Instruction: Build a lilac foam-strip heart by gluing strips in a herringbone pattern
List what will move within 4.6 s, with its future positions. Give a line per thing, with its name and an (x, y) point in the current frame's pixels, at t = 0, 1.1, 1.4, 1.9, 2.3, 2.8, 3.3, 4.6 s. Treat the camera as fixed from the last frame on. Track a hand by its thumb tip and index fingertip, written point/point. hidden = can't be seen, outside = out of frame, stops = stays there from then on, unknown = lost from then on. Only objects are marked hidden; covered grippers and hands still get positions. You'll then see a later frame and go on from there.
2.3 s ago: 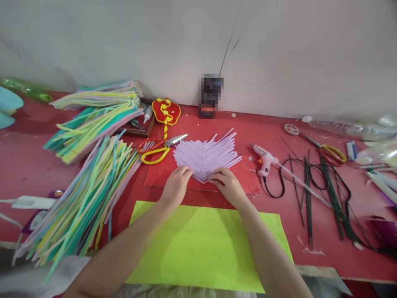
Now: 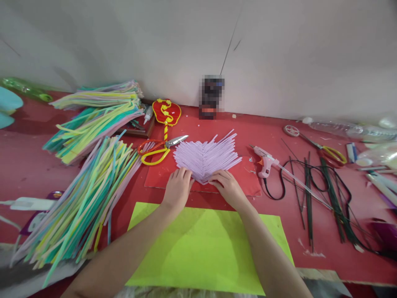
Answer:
single lilac strip: hidden (206, 182) (206, 183) (207, 190) (204, 183) (203, 185) (206, 191) (203, 184)
left hand: (191, 181)/(192, 177) (201, 182)/(200, 185) (202, 185)/(202, 184) (203, 194)/(204, 194) (199, 185)/(200, 184) (198, 184)/(199, 185) (205, 194)/(204, 194) (197, 182)/(201, 182)
right hand: (211, 181)/(208, 183) (211, 183)/(210, 184) (213, 182)/(211, 184) (212, 186)/(210, 189) (211, 181)/(208, 182) (212, 183)/(209, 184) (208, 190)/(207, 192) (210, 182)/(206, 182)

